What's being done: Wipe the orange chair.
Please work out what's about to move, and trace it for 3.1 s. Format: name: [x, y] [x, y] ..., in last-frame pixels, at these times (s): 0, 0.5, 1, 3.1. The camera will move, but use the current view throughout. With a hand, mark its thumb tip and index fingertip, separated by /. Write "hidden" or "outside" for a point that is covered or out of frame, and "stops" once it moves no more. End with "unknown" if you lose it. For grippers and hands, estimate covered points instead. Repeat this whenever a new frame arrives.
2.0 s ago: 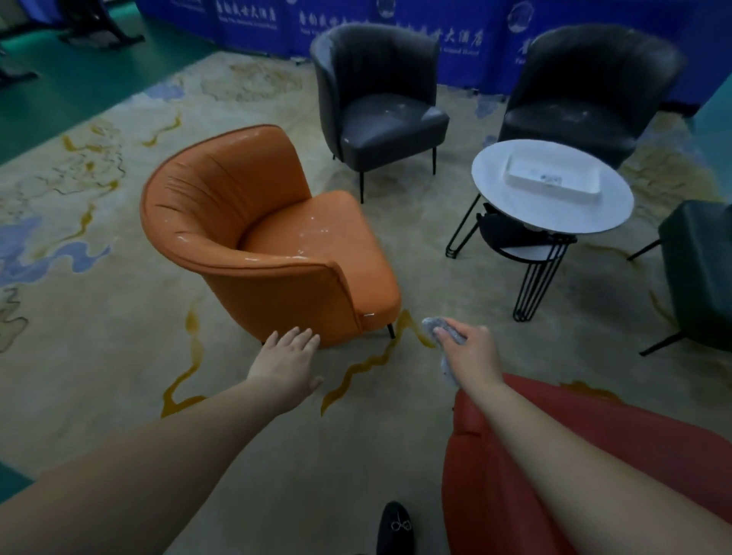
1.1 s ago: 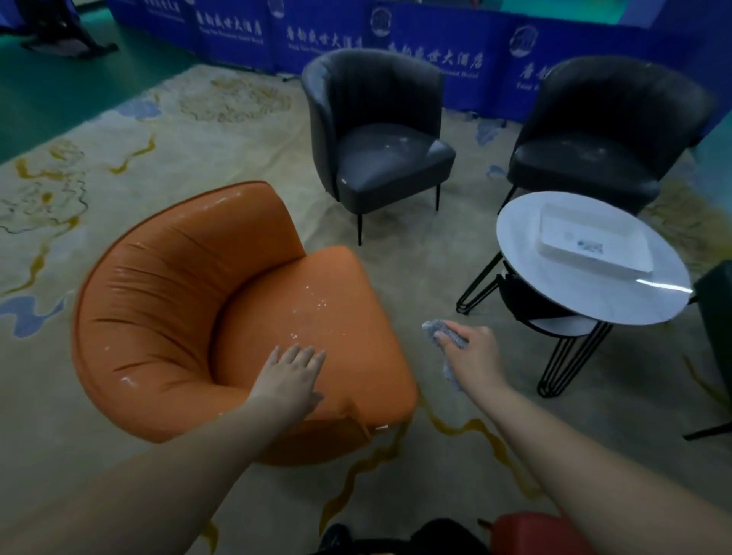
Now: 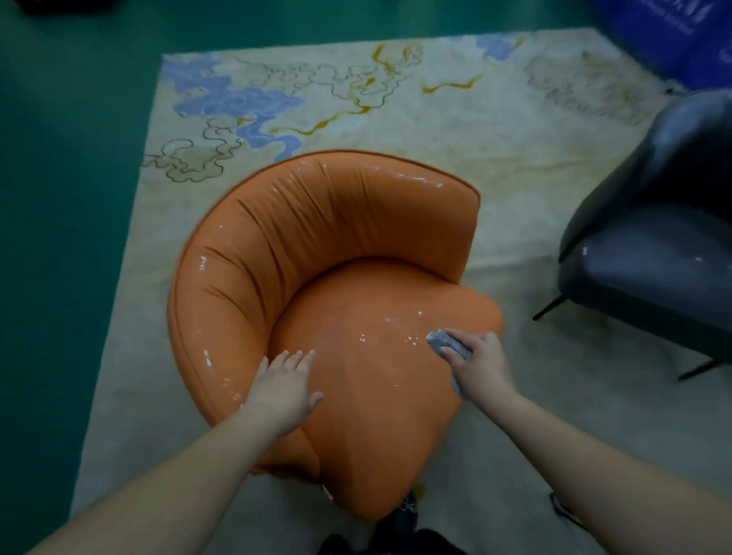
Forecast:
gray-blue cleaning cloth: [451, 348] [448, 302] [456, 252] hidden
left hand: [323, 385]/[312, 341] [354, 363]/[333, 319] [399, 340]/[359, 318] unknown
right hand: [443, 347]/[447, 330] [442, 298]/[441, 285] [452, 251]/[445, 241] unknown

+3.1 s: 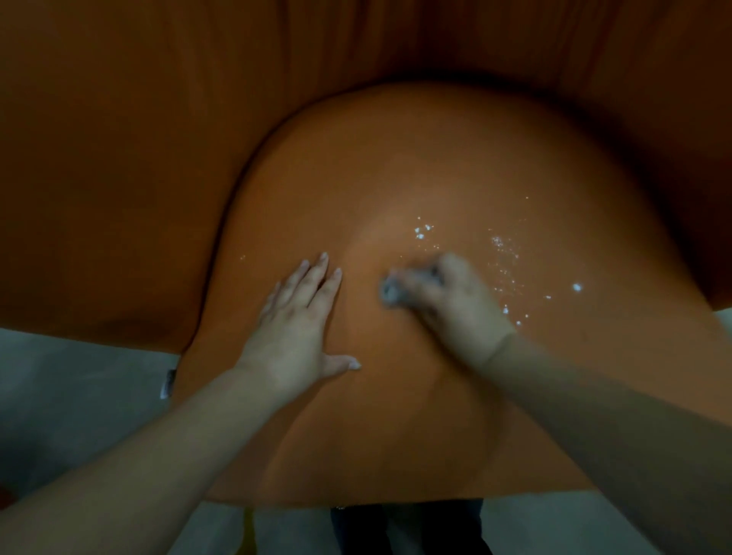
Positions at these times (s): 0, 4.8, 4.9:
gray-blue cleaning cloth: hidden [313, 232] [275, 201]

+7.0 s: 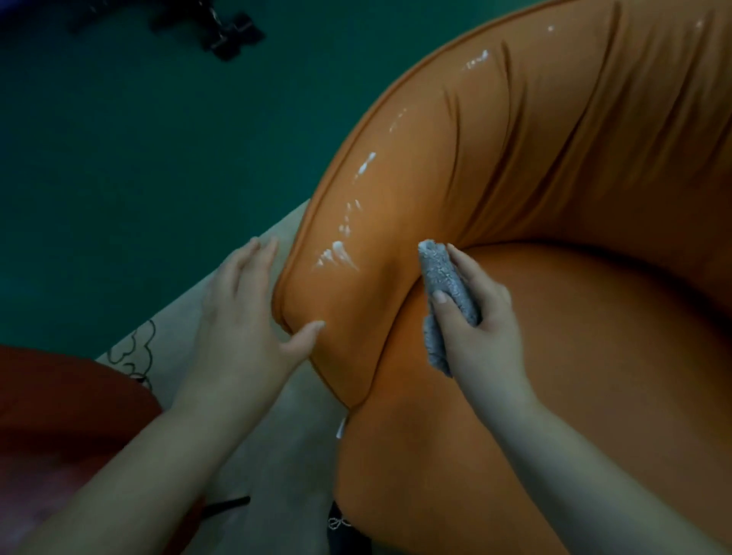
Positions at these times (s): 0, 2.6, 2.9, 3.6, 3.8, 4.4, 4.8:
gray-blue cleaning cloth: [445, 298] [433, 100] [448, 88] [395, 211] [400, 206] [454, 125] [462, 120]
right hand: [442, 291]/[450, 242] [427, 110]/[434, 78] [447, 87]/[461, 65] [387, 201]/[410, 194] [395, 195]/[412, 191] [458, 119]/[484, 108] [463, 115]/[493, 114]

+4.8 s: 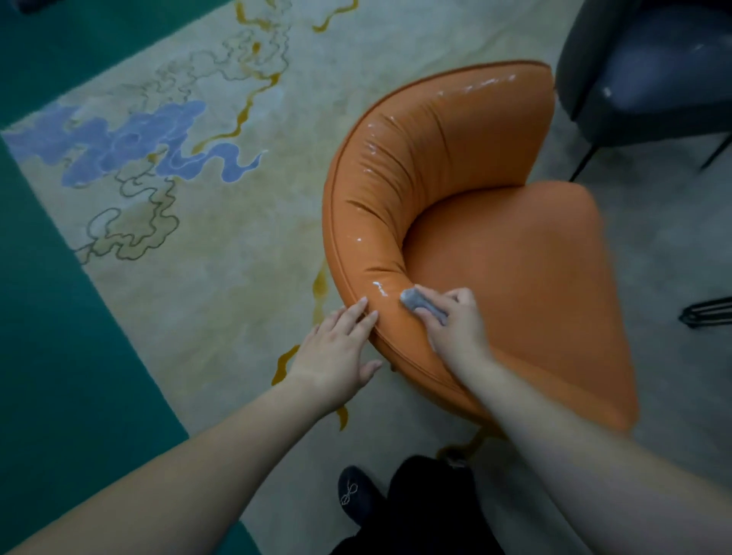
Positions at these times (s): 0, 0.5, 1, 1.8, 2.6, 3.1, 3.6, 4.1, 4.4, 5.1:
gray-blue cleaning cloth: [423, 307] [411, 277] [408, 277] [393, 261] [394, 238] [354, 208] [404, 198] [361, 164] [378, 155] [375, 133]
left hand: [382, 356]/[375, 301] [358, 319]/[350, 271] [342, 291]/[343, 248] [333, 263]/[340, 220] [333, 230]/[332, 171] [338, 213]/[333, 152] [347, 199]/[337, 140] [351, 170]/[351, 121] [347, 165]/[357, 114] [353, 153]/[372, 104]
right hand: [423, 305]/[424, 285] [410, 271]/[410, 252] [406, 276]/[400, 255] [381, 256]/[386, 239] [389, 227]/[400, 220] [349, 204]/[353, 188] [401, 189]/[406, 185] [355, 161]/[362, 141] [370, 152]/[379, 137] [370, 130]/[380, 116]

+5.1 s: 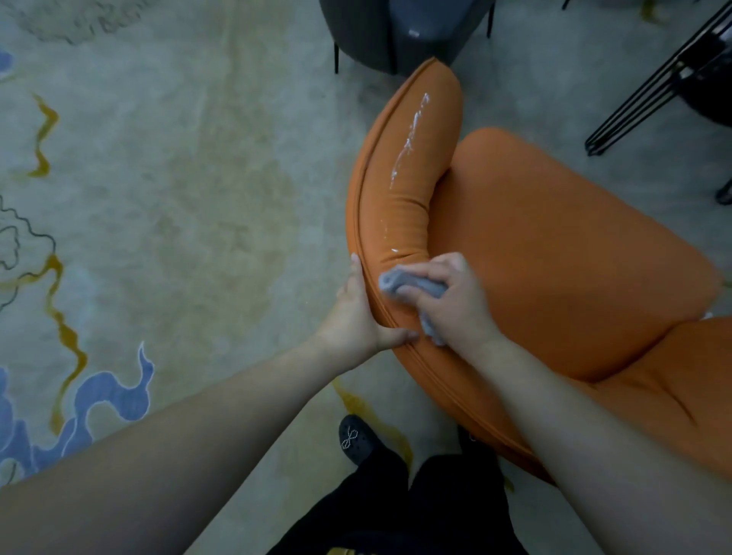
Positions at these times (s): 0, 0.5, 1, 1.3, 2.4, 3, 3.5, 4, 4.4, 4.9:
gray-blue cleaning cloth: [416, 289] [434, 251] [390, 246] [411, 224] [410, 261] [398, 202] [421, 167] [418, 129] [438, 92] [422, 139]
left hand: [416, 334]/[349, 252] [409, 314]/[345, 236] [395, 283]/[339, 212] [391, 268]/[338, 197] [373, 214]/[363, 151] [376, 207]/[365, 140] [375, 195]/[371, 125] [389, 173]/[383, 107] [406, 149]/[399, 84] [402, 156]/[399, 86]
right hand: [403, 290]/[402, 267] [423, 245]/[425, 231] [379, 244]/[376, 218] [394, 220]/[398, 199] [393, 256]/[398, 239] [389, 197]/[396, 178] [407, 159]/[418, 144] [406, 125]/[418, 108] [427, 83]/[436, 72] [409, 139]/[421, 115]

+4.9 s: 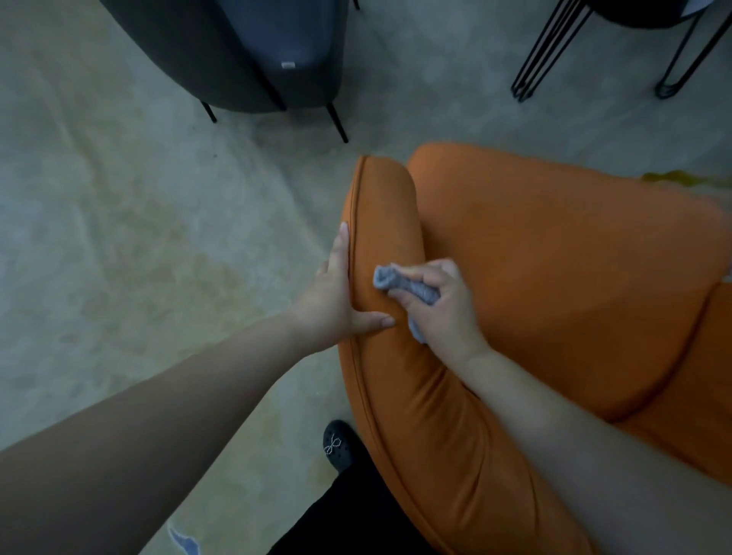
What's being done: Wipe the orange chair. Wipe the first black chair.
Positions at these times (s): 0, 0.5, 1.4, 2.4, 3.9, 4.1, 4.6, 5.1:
gray-blue cleaning cloth: [408, 289] [411, 266] [298, 146] outside outside outside outside outside
left hand: [393, 321]/[340, 221] [372, 338]/[341, 226] [147, 188]/[147, 131] outside outside outside outside outside
right hand: [389, 291]/[394, 264] [392, 258]/[398, 250] [281, 124]/[289, 115] outside outside outside outside outside

